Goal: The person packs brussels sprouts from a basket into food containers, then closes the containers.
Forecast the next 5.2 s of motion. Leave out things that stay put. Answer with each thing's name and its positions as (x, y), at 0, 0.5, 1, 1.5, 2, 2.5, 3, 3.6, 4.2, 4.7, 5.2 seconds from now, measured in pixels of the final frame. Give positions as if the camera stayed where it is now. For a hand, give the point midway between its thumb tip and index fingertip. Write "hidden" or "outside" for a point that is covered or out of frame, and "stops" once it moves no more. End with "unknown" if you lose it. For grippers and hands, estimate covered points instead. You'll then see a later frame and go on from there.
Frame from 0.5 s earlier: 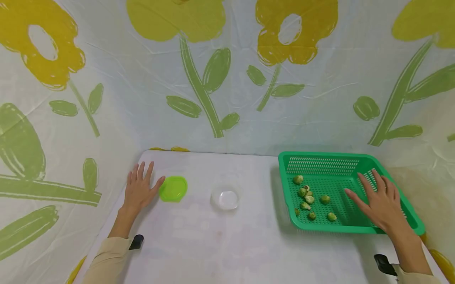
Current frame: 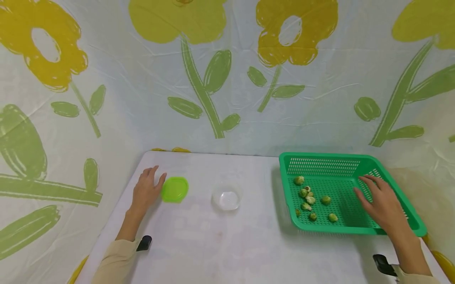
pale green brussels sprout: (310, 200) (310, 200) (310, 200) (310, 200) (310, 200) (310, 200) (310, 200) (310, 199) (310, 194) (305, 183) (290, 177)
left hand: (161, 172) (178, 174) (194, 177) (213, 183) (225, 192) stops
right hand: (358, 183) (345, 186) (327, 189) (315, 198) (311, 201) (311, 203) (311, 203) (310, 204) (312, 195) (307, 185) (293, 180)

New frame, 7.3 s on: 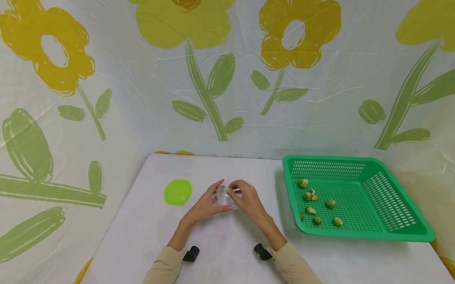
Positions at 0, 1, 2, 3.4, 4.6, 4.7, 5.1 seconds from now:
right hand: (229, 192) (223, 196) (228, 196) (273, 184) (309, 196) stops

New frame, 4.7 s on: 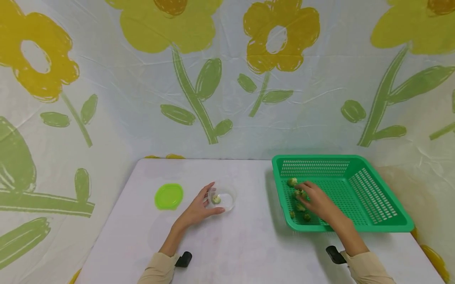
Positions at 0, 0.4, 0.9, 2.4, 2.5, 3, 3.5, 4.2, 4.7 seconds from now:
round green brussels sprout: (297, 194) (297, 194) (296, 194) (294, 188) (294, 187) (293, 180) (284, 174) (261, 173) (244, 176)
right hand: (297, 195) (297, 198) (298, 198) (297, 192) (296, 191) (295, 184) (286, 178) (262, 177) (246, 180)

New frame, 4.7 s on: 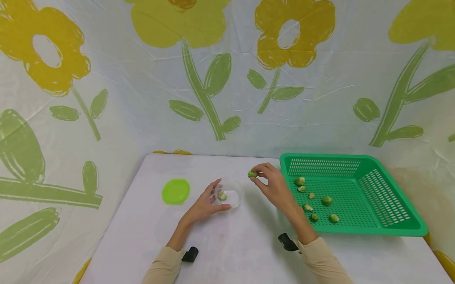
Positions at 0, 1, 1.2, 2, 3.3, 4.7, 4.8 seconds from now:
round green brussels sprout: (252, 174) (232, 187) (229, 188) (228, 191) (229, 192) stops
right hand: (253, 178) (232, 188) (230, 190) (229, 193) (232, 192) (276, 180) (279, 180)

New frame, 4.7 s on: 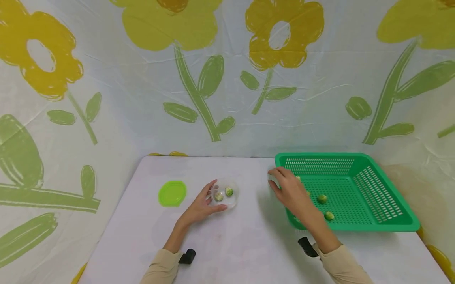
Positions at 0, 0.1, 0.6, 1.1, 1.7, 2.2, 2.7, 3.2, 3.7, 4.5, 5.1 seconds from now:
green and white brussels sprout: (302, 206) (302, 206) (302, 206) (302, 206) (302, 206) (302, 202) (299, 193) (294, 180) (278, 172) (248, 175) (230, 186)
right hand: (270, 180) (274, 179) (292, 184) (298, 193) (299, 205) (299, 206) (296, 195) (293, 182) (278, 175) (247, 177) (229, 188)

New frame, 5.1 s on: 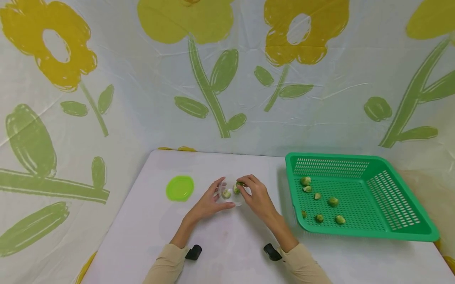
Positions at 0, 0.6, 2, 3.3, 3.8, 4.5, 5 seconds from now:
green and white brussels sprout: (240, 185) (230, 192) (228, 198) stops
right hand: (238, 186) (229, 195) (231, 198) (262, 177) (275, 169) (290, 166) (296, 170)

